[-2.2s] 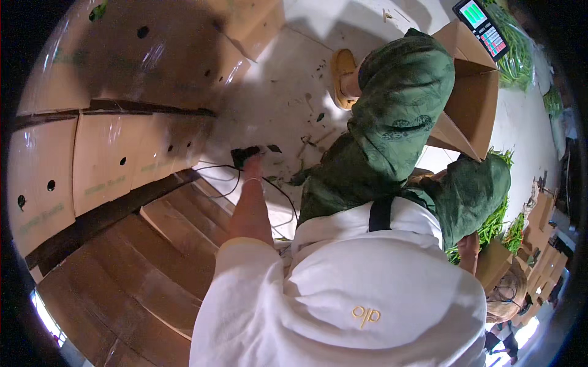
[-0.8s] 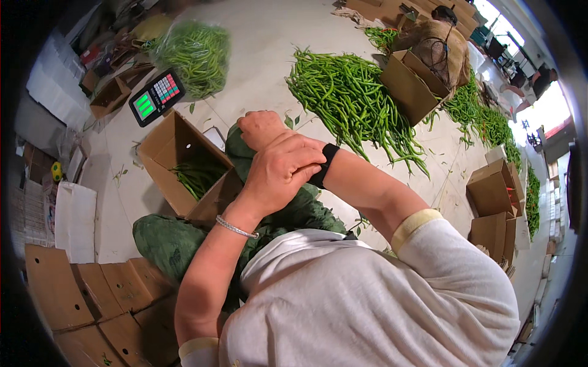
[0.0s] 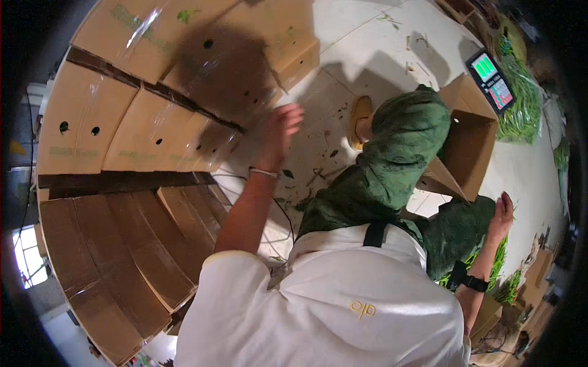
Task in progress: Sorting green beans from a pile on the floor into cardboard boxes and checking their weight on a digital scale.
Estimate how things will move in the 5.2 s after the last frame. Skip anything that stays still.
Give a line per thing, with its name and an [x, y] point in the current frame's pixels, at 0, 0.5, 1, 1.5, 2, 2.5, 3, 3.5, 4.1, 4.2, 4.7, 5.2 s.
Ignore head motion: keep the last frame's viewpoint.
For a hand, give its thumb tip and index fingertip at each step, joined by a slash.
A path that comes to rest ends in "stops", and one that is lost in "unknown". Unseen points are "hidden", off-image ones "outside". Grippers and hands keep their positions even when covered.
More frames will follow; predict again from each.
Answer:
black strap with small device: [251, 179] [251, 179] [251, 179] [251, 176] [260, 134] [418, 108] [422, 112] [425, 128] [453, 171] [457, 174] [430, 165] [442, 174]
left hand: [283, 123]/[285, 118] [243, 195]/[245, 194] [246, 182]/[252, 181] [247, 181]/[251, 179] [248, 141]/[253, 137] [347, 117]/[359, 102] [362, 134]/[375, 107] [346, 117]/[352, 78] [364, 80]/[374, 42] [369, 74]/[379, 37] [397, 54]/[391, 42] [427, 112]/[435, 104]
right hand: [495, 193]/[500, 186] [504, 208]/[505, 204] [502, 212]/[503, 212] [501, 210]/[501, 211] [506, 169]/[506, 162] [386, 170]/[402, 114] [379, 157]/[389, 135] [351, 170]/[365, 155] [365, 165]/[380, 165] [369, 164]/[383, 166] [367, 155]/[371, 162] [372, 159]/[376, 179]

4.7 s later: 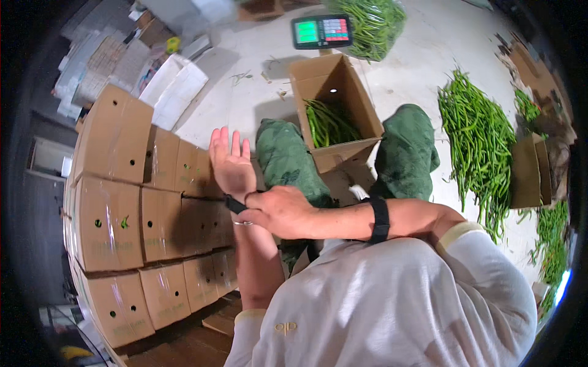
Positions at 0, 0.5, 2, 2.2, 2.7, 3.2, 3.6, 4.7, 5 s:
black strap with small device: [234, 204] [245, 195] [242, 227] [236, 227] [236, 240] [251, 238] [264, 237] [249, 238] [238, 235]
left hand: [220, 138]/[221, 127] [287, 130]/[286, 119] [232, 130]/[230, 129] [213, 132]/[217, 126] [201, 146]/[202, 142] [250, 129]/[251, 126] [271, 132]/[267, 132] [252, 119]/[259, 115] [239, 128]/[247, 121]
right hand: [243, 214]/[259, 209] [242, 215]/[262, 218] [246, 229]/[256, 220] [245, 220]/[254, 213] [256, 238]/[248, 228] [261, 243]/[239, 238] [251, 237]/[248, 235] [259, 238]/[247, 235] [272, 233]/[251, 236]

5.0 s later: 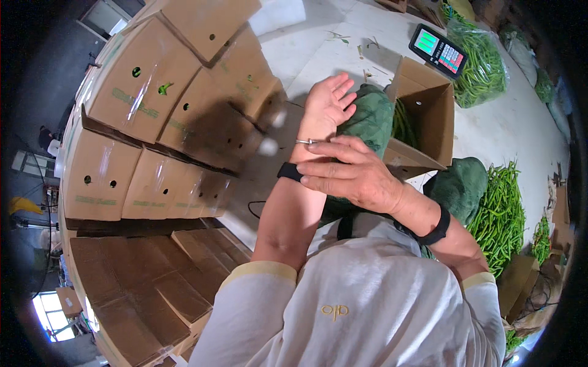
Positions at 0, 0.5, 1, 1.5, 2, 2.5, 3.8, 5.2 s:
black strap with small device: [291, 172] [281, 177] [176, 193] [135, 189] [137, 187] [138, 184] [138, 184] [135, 194]
left hand: [338, 77]/[346, 76] [305, 81]/[313, 77] [155, 53]/[151, 50] [112, 68]/[105, 79] [109, 69]/[103, 82] [108, 68]/[104, 81] [129, 68]/[109, 73] [118, 82]/[102, 80]
right hand: [331, 189]/[310, 180] [332, 187]/[303, 177] [448, 117]/[445, 99] [469, 149]/[471, 142] [463, 148]/[465, 141] [462, 145]/[463, 139] [457, 138]/[458, 135] [457, 138]/[458, 137]

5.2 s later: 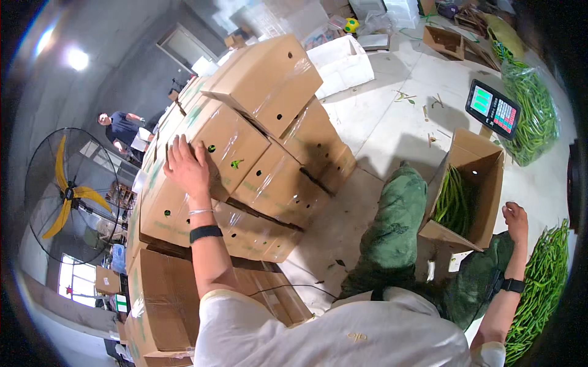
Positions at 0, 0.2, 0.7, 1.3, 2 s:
black strap with small device: [206, 233] [214, 232] [214, 224] [217, 240] [218, 242]
left hand: [199, 143]/[185, 137] [209, 146]/[189, 133] [211, 144]/[191, 131] [197, 159]/[172, 158] [193, 159]/[168, 160]

